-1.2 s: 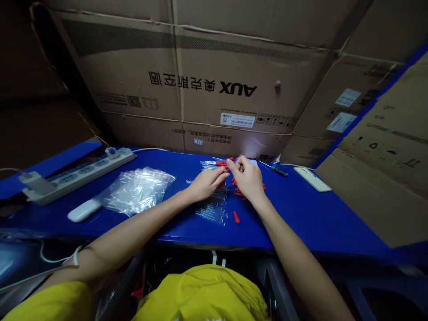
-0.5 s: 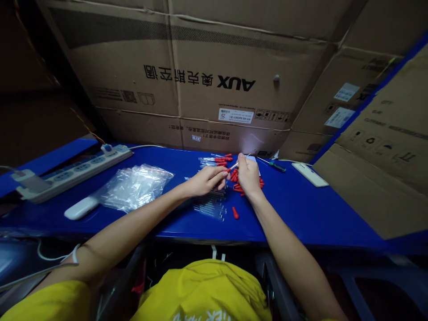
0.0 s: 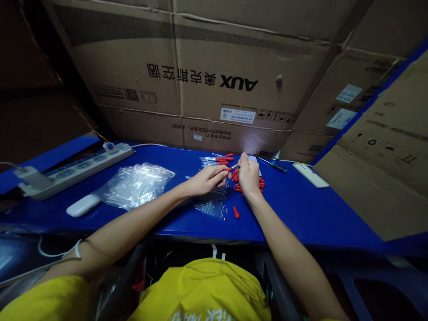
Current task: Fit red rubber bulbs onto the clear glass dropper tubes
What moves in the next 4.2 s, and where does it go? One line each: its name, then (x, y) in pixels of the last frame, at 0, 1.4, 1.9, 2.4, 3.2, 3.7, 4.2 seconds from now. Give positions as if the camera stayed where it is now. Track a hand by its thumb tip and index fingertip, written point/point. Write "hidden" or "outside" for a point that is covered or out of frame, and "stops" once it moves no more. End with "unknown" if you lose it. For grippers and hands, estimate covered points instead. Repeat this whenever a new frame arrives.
left hand: (230, 173)/(223, 183) (226, 174)/(226, 179) (223, 179)/(222, 179) (224, 179)/(223, 180) (223, 169)/(223, 174) (224, 168)/(223, 175) (227, 173)/(228, 177)
right hand: (244, 151)/(241, 170) (234, 157)/(234, 176) (231, 159)/(228, 178) (230, 160)/(227, 177) (227, 158)/(224, 175) (229, 158)/(227, 177) (233, 156)/(234, 175)

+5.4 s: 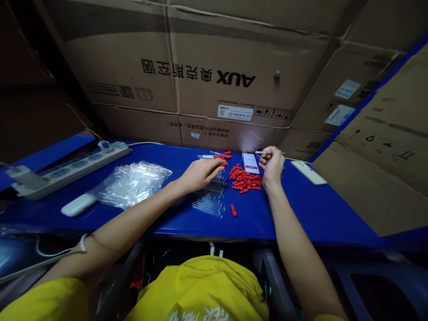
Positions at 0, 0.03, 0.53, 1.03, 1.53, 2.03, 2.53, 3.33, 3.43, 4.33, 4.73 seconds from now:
clear glass dropper tube: (262, 153) (263, 152) (262, 154) (250, 152) (207, 157) hidden hidden hidden hidden hidden hidden
red rubber bulb: (223, 164) (223, 165) (244, 168) hidden hidden hidden hidden hidden hidden hidden hidden
clear glass dropper tube: hidden hidden hidden hidden hidden hidden hidden (208, 154) (209, 154) (216, 140) (205, 142)
red rubber bulb: hidden hidden hidden hidden hidden hidden (217, 158) (218, 153) (218, 151) (227, 144) (215, 152)
left hand: (223, 168)/(225, 166) (224, 169)/(226, 165) (245, 168)/(246, 169) (240, 159)/(241, 158) (195, 150)/(197, 152) (204, 156)/(205, 158) (208, 159)/(209, 159) (214, 155)/(213, 161) (214, 154)/(212, 160) (216, 149)/(215, 157) (214, 148)/(218, 154)
right hand: (272, 144)/(266, 155) (272, 144)/(265, 154) (271, 147)/(262, 152) (250, 151)/(254, 154) (214, 164)/(212, 164) (213, 164)/(210, 163) (223, 161)/(222, 160) (221, 153)/(220, 155) (222, 151)/(220, 154) (230, 145)/(229, 148) (217, 154)/(216, 155)

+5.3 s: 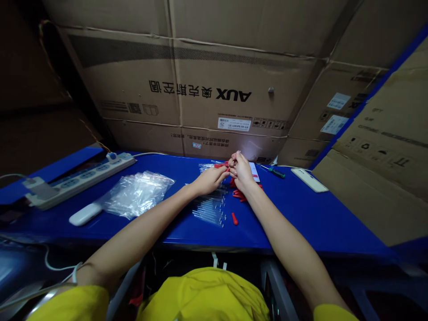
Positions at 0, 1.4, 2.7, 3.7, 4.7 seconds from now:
clear glass dropper tube: (232, 166) (257, 152) (209, 173) hidden hidden
red rubber bulb: (227, 168) (225, 165) (199, 161) hidden hidden
left hand: (228, 173)/(226, 178) (225, 168)/(225, 170) (205, 163)/(204, 162) (210, 166)/(210, 166) (202, 160)/(207, 146)
right hand: (237, 146)/(234, 157) (259, 141)/(258, 149) (212, 177)/(208, 178) (239, 167)/(244, 167) (231, 164)/(229, 161)

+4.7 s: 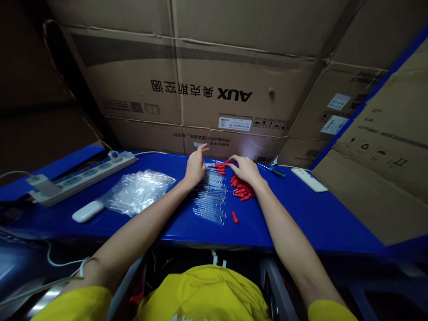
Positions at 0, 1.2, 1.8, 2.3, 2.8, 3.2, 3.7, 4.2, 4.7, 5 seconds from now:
clear glass dropper tube: hidden hidden hidden (213, 164) (215, 159) (225, 159) (239, 162) (242, 153) (210, 174) (209, 175)
red rubber bulb: hidden hidden (222, 162) (225, 162) (223, 161) (224, 164) (233, 167) (204, 156) (199, 156) (207, 158)
left hand: (202, 160)/(208, 145) (215, 170)/(219, 168) (219, 164)/(219, 171) (220, 167)/(220, 171) (221, 158)/(225, 160) (224, 165)/(222, 171) (235, 170)/(229, 181) (210, 153)/(210, 155) (204, 156)/(204, 157) (205, 158)/(208, 156)
right hand: (231, 164)/(229, 161) (224, 166)/(221, 163) (223, 162)/(223, 166) (222, 164)/(222, 162) (221, 162)/(223, 164) (225, 154)/(224, 155) (248, 145)/(245, 158) (234, 154)/(233, 154) (211, 176)/(210, 176) (211, 177)/(210, 177)

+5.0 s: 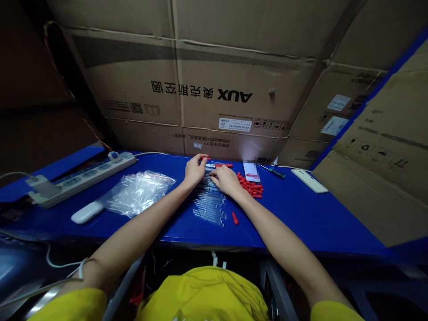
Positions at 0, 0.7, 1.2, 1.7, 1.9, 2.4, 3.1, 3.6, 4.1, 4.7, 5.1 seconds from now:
red rubber bulb: (207, 159) (217, 164) hidden hidden hidden hidden hidden hidden hidden hidden hidden
red rubber bulb: hidden hidden hidden hidden hidden (231, 159) (224, 162) (225, 160) (273, 139) (238, 171) hidden
left hand: (205, 159)/(208, 157) (219, 166)/(220, 165) (216, 168)/(216, 170) (216, 167)/(216, 169) (214, 165)/(215, 168) (213, 163)/(213, 160) (220, 168)/(219, 170) (221, 166)/(220, 171) (214, 163)/(212, 172) (215, 169)/(217, 168) (213, 172)/(214, 173)
right hand: (211, 178)/(210, 177) (234, 167)/(232, 164) (233, 170)/(236, 172) (232, 166)/(228, 164) (231, 166)/(226, 169) (235, 160)/(230, 162) (220, 162)/(222, 164) (223, 156)/(225, 166) (273, 134)/(265, 147) (237, 171)/(235, 171) (234, 170)/(230, 168)

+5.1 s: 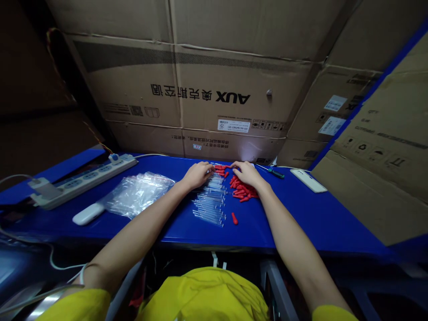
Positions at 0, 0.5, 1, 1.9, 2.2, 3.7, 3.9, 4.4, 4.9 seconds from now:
left hand: (213, 173)/(214, 173) (213, 172)/(214, 172) (213, 170)/(213, 171) (215, 165)/(218, 154) (217, 166)/(217, 168) (219, 170)/(217, 177) (218, 172)/(218, 178) (217, 174)/(216, 178) (215, 173)/(217, 175)
right hand: (233, 170)/(229, 169) (227, 171)/(223, 169) (228, 167)/(229, 171) (226, 165)/(222, 161) (222, 166)/(218, 161) (219, 172)/(219, 169) (219, 173)/(220, 170) (219, 174)/(219, 172) (220, 170)/(221, 170)

